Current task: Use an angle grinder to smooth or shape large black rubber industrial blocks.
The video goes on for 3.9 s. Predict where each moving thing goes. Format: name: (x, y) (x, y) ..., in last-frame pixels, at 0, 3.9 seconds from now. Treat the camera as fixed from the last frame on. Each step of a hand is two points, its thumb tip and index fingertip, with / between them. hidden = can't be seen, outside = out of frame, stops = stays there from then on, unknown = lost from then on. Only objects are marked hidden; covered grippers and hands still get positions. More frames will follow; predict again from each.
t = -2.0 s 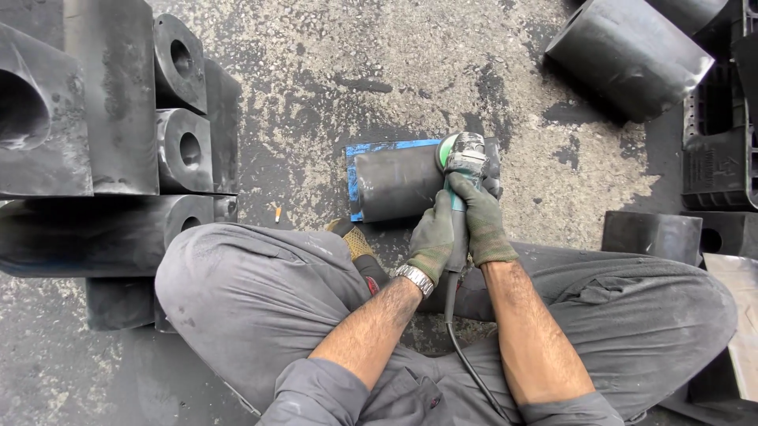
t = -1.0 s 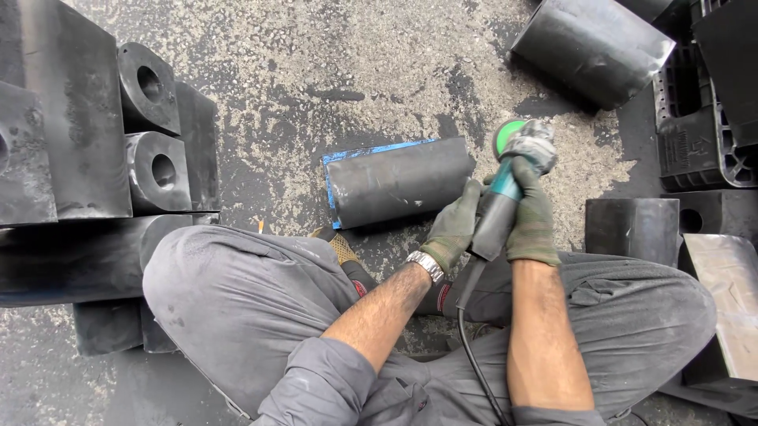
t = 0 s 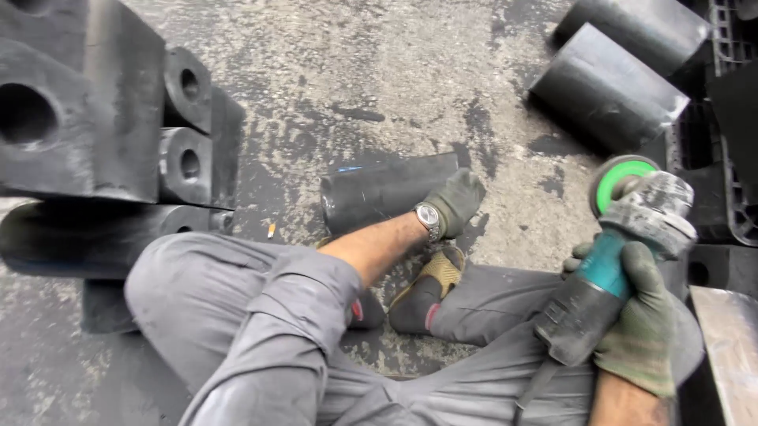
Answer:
black rubber block with bore: (393, 194) (117, 254)
left hand: (461, 212)/(464, 199) (178, 306)/(90, 324)

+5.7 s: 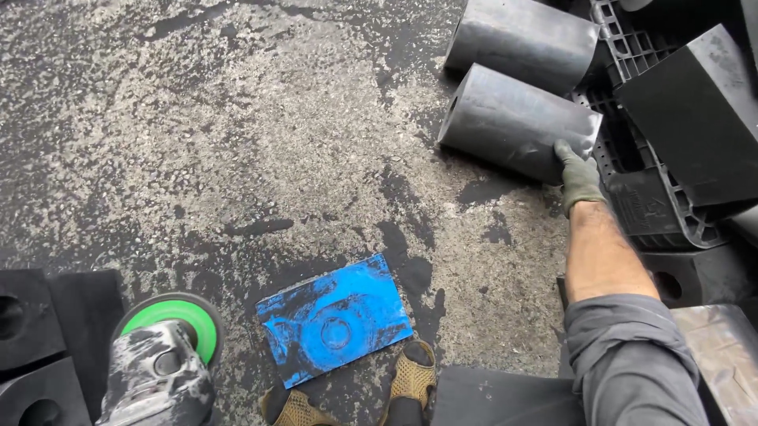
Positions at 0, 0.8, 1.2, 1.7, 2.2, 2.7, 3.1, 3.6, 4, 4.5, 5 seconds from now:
black rubber block with bore: (518, 124) (494, 163) (520, 222) (502, 300) (374, 375) outside outside outside outside outside (366, 382)
right hand: (560, 142)/(581, 152) (515, 198)/(500, 198) (546, 224)/(570, 239) (496, 268)/(541, 271) (392, 363)/(433, 334) (395, 416)/(355, 383) (373, 425)/(356, 374) outside/(361, 413) outside outside outside

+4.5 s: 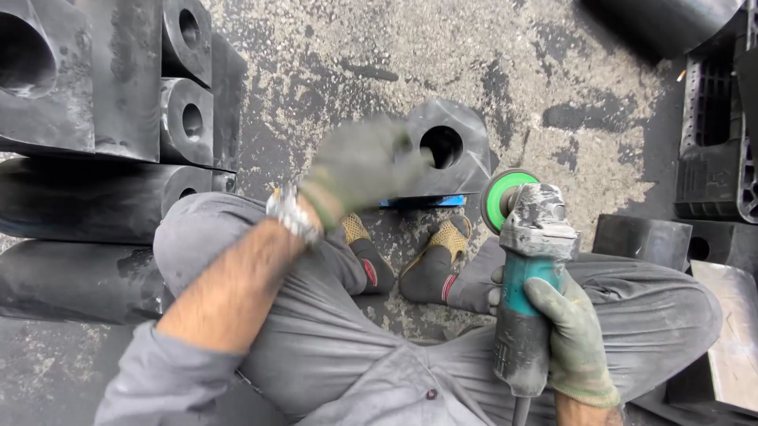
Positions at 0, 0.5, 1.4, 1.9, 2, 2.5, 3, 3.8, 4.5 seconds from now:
teal angle grinder with green disc: (531, 275) (495, 292) (499, 284) (481, 281) (495, 278) (487, 279) (464, 280) (499, 275) (537, 279)
left hand: (435, 169)/(407, 160) (439, 140)/(428, 104) (442, 139)/(431, 104) (447, 132)/(428, 112) (446, 131)/(428, 112) (444, 132)/(426, 108) (444, 133)/(430, 107) (440, 136)/(425, 123) (440, 136)/(428, 122)
right hand: (534, 283)/(510, 269) (494, 300)/(480, 283) (504, 296)/(486, 281) (487, 290)/(471, 273) (497, 288)/(480, 272) (488, 290)/(473, 273) (469, 291)/(455, 274) (498, 285)/(483, 268) (554, 282)/(522, 262)

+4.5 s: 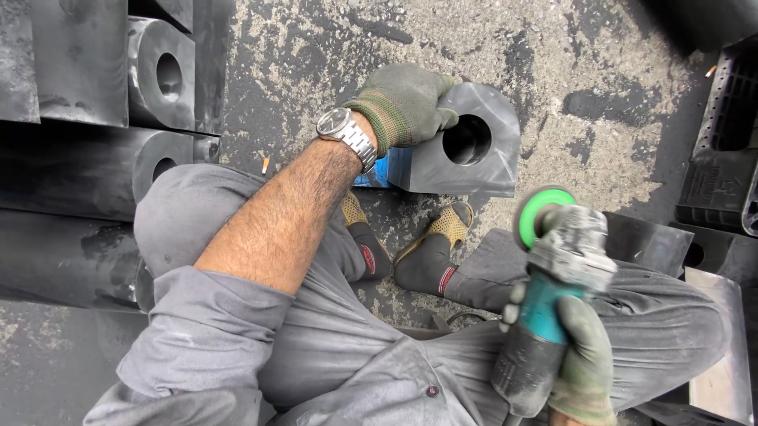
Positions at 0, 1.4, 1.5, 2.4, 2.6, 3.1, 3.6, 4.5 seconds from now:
teal angle grinder with green disc: (551, 296) (506, 283) (518, 278) (476, 270) (506, 269) (502, 263) (504, 266) (520, 271)
left hand: (458, 121)/(444, 102) (454, 119)/(443, 91) (455, 119)/(441, 99) (450, 112)/(451, 90) (448, 111)/(450, 94) (445, 105)/(453, 90) (445, 103)/(452, 87) (438, 108)/(451, 87)
right hand: (573, 304)/(534, 273) (503, 281)/(482, 269) (517, 275)/(495, 264) (475, 271)/(461, 259) (503, 266)/(486, 252) (499, 262)/(479, 255) (502, 266)/(480, 258) (523, 266)/(497, 252)

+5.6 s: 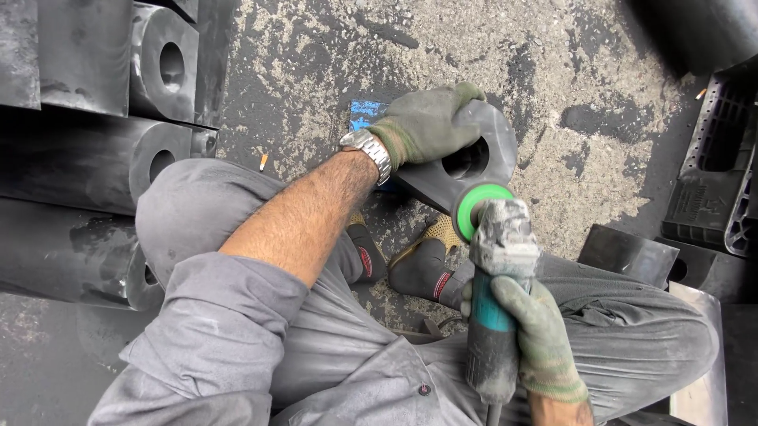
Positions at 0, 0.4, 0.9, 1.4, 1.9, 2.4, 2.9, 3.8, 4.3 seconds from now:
teal angle grinder with green disc: (497, 288) (524, 277) (527, 266) (525, 261) (525, 266) (526, 277) (513, 284) (478, 282) (491, 279)
left hand: (474, 130)/(476, 97) (481, 107)/(478, 101) (472, 101)/(471, 98) (469, 106)/(471, 103) (452, 137)/(435, 119) (450, 136)/(432, 116) (450, 136)/(428, 113) (441, 116)/(437, 113) (445, 117)/(437, 116)
right hand: (501, 283)/(477, 276) (529, 272)/(501, 265) (533, 257)/(503, 249) (530, 255)/(502, 246) (529, 259)/(500, 253) (534, 274)/(503, 264) (518, 279)/(490, 278) (485, 274)/(463, 271) (502, 270)/(479, 263)

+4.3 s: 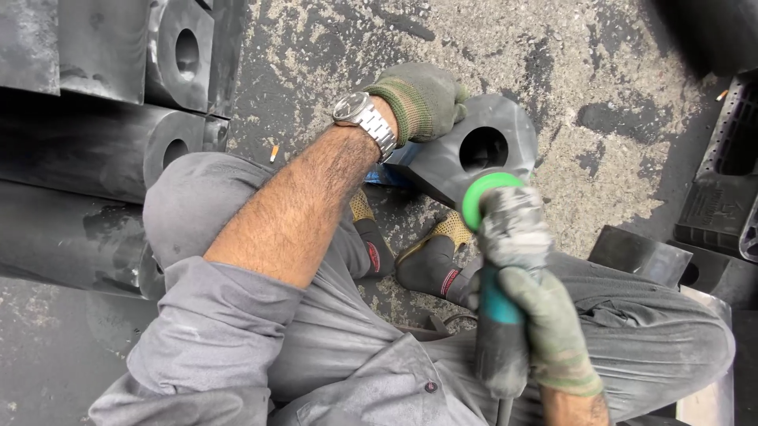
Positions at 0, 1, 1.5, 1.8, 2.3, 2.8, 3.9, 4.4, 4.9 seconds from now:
teal angle grinder with green disc: (506, 278) (520, 313) (488, 295) (499, 288) (519, 275) (519, 271) (477, 319) (475, 319) (478, 311)
black rubber block with bore: (476, 151) (471, 159) (462, 163) stops
left hand: (463, 112)/(454, 111) (464, 140)/(480, 94) (478, 133)/(486, 103) (482, 117)/(468, 116) (481, 119)/(471, 111) stops
right hand: (518, 270)/(493, 261) (522, 311)/(497, 303) (488, 288)/(466, 288) (501, 280)/(479, 274) (525, 268)/(500, 260) (524, 264)/(496, 261) (483, 320)/(464, 309) (478, 322)/(460, 311) (484, 308)/(467, 301)

